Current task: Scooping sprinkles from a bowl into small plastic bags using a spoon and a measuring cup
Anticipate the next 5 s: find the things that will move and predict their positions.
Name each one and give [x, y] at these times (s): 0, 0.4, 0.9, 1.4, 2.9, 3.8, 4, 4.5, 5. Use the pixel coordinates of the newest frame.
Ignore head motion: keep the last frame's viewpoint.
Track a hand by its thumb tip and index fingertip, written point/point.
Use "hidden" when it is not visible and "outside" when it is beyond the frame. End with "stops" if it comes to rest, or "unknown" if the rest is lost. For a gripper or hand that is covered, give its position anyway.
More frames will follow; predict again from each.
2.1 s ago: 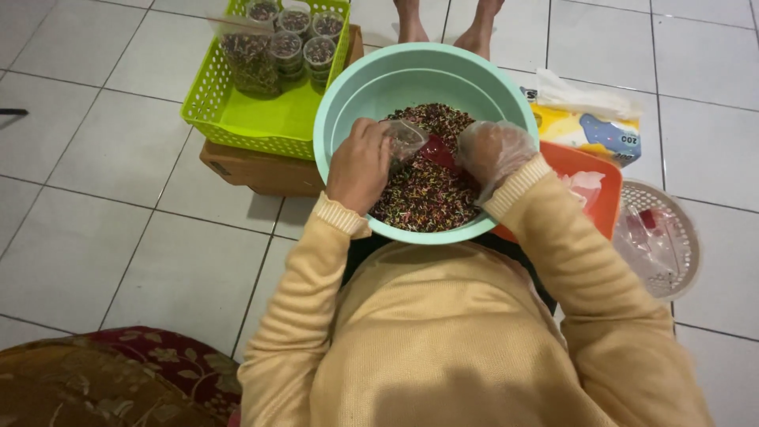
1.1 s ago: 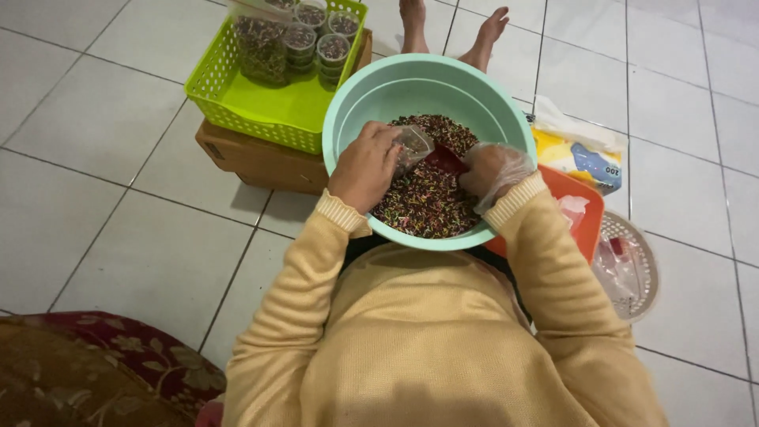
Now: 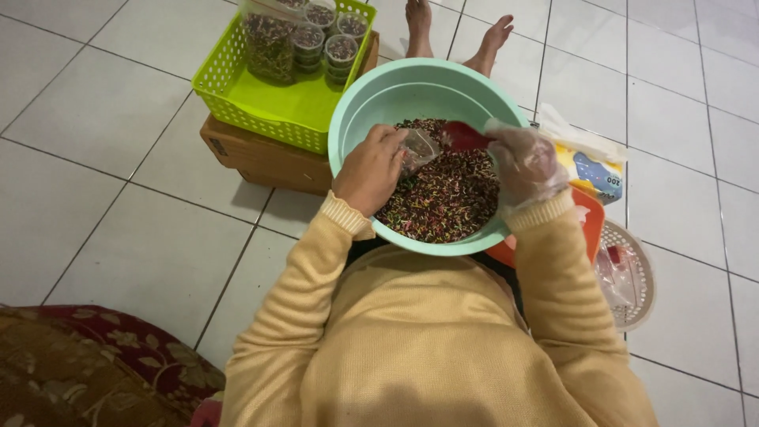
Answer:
dark red plastic spoon: [465, 136] [453, 124] [450, 161] [466, 130] [448, 131] [465, 143] [456, 126] [447, 163] [460, 143]
right hand: [494, 145]/[481, 133] [481, 125]/[475, 116] [465, 162]/[460, 157] [490, 142]/[480, 128] [477, 131]/[465, 125] [492, 148]/[487, 138] [489, 127]/[477, 120] [465, 148]/[463, 152] [497, 140]/[483, 135]

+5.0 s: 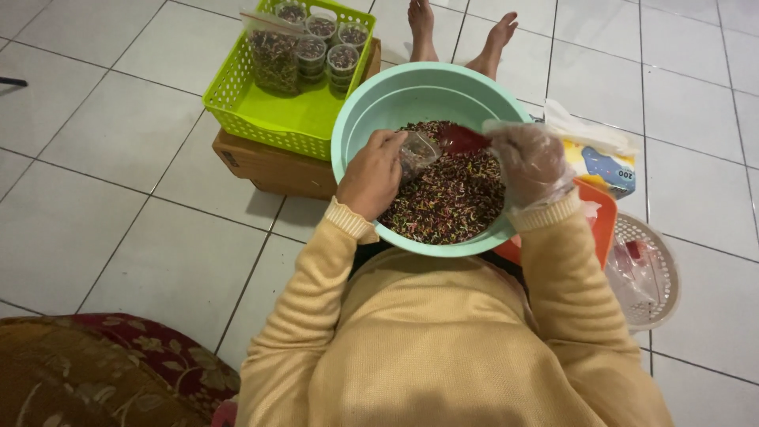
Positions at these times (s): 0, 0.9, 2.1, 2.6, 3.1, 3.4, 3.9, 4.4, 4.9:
dark red plastic spoon: [460, 140] [450, 164] [450, 166] [472, 131] [456, 152] [449, 165] [466, 130] [457, 149] [452, 165]
right hand: [497, 135]/[483, 131] [474, 157]/[470, 152] [471, 156]/[463, 157] [509, 136]/[496, 134] [491, 138]/[474, 139] [472, 164]/[464, 157] [504, 136]/[491, 133] [488, 136]/[480, 137] [478, 150]/[471, 162]

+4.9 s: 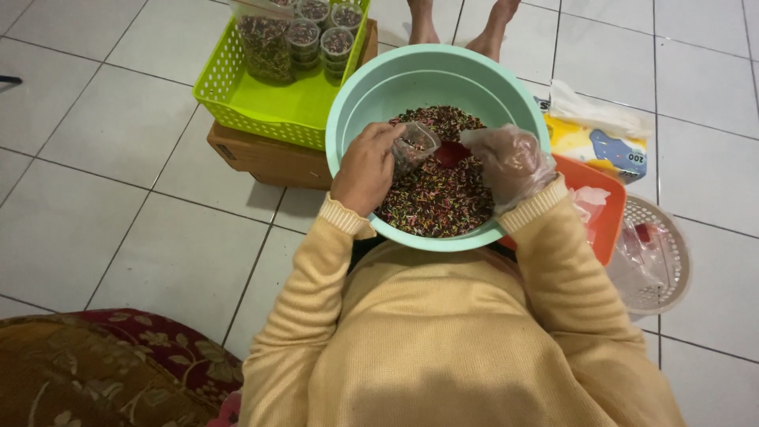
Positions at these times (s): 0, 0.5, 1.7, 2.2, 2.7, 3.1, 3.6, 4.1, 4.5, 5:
dark red plastic spoon: [452, 153] [472, 123] [454, 150] [437, 121] [445, 154] [452, 153] [438, 120] [447, 155] [453, 149] [446, 111]
right hand: [479, 137]/[471, 149] [500, 119]/[492, 122] [480, 149]/[473, 141] [479, 123]/[464, 122] [475, 138]/[463, 137] [481, 147]/[473, 143] [482, 124]/[466, 122] [472, 152]/[459, 150] [490, 137]/[478, 141] [486, 117]/[472, 117]

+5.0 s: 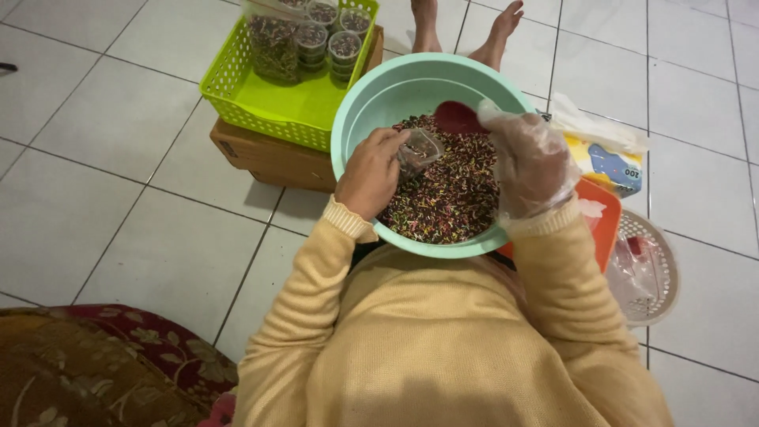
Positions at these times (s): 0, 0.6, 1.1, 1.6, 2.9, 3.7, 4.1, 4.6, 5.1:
clear plastic zip bag: [416, 152] [418, 149] [419, 149] [414, 147] [442, 164] [465, 139] [469, 137] [470, 143] [471, 144]
dark red plastic spoon: [458, 117] [454, 163] [477, 119] [463, 155] hidden [479, 196] stops
left hand: [393, 159]/[408, 136] [393, 158]/[410, 133] [397, 153]/[411, 132] [396, 149]/[402, 147] [414, 120]/[415, 118] [471, 185]/[449, 140] [488, 185]/[456, 128] [481, 191]/[473, 141] [466, 171]/[480, 137]
right hand: [495, 125]/[481, 124] [482, 155]/[464, 161] [512, 125]/[500, 125] [487, 139]/[476, 145] [434, 184]/[462, 157] [462, 186]/[491, 79] [456, 163]/[470, 142] [487, 115]/[496, 110] [475, 84]/[458, 65]

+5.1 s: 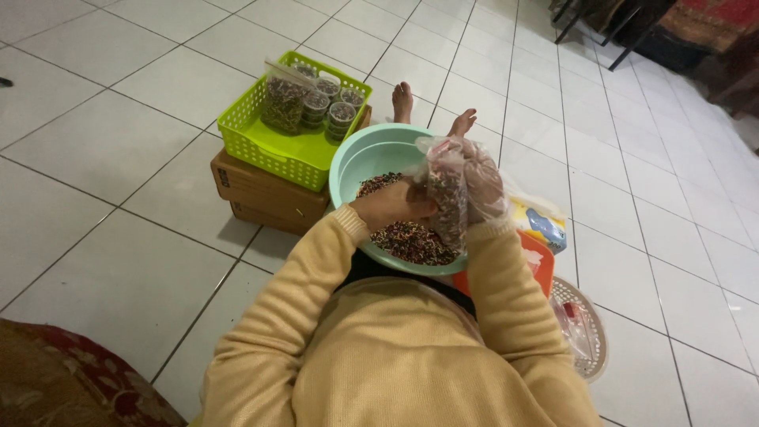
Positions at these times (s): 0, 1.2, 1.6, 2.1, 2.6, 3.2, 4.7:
clear plastic zip bag: [444, 190] [428, 195] [430, 208] [418, 209] [407, 213] [409, 214] [418, 197]
left hand: [440, 208]/[450, 186] [440, 174]/[417, 179] [421, 177]/[422, 179] [415, 180]/[416, 183] [411, 186]/[411, 187] [413, 187]/[412, 189] [423, 173]/[421, 176]
right hand: [449, 144]/[436, 131] [446, 164]/[447, 162] [447, 165]/[501, 122] [460, 186]/[449, 183] [446, 194]/[441, 188] [440, 183]/[438, 188] [449, 160]/[450, 169]

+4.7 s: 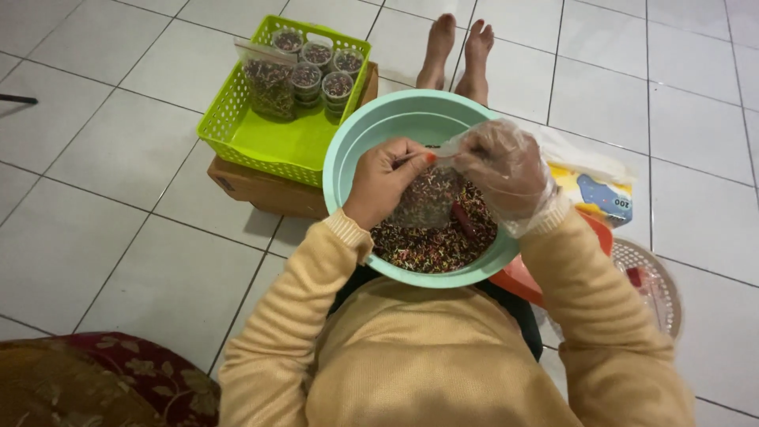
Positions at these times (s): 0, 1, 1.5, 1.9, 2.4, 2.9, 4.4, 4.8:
clear plastic zip bag: [427, 193] [437, 201] [440, 206] [445, 208] [442, 211] [440, 213] [440, 211] [440, 205]
left hand: [432, 159]/[431, 162] [434, 177]/[432, 175] [439, 188]/[435, 188] [434, 189]/[433, 188] [434, 194]/[434, 189] [434, 193]/[434, 190] [435, 189]/[438, 184] [431, 185]/[434, 177]
right hand: [460, 146]/[463, 157] [462, 164]/[467, 173] [458, 172]/[465, 178] [468, 176]/[469, 180] [456, 190]/[464, 181] [452, 191]/[456, 180] [445, 192]/[452, 183] [450, 192]/[459, 186]

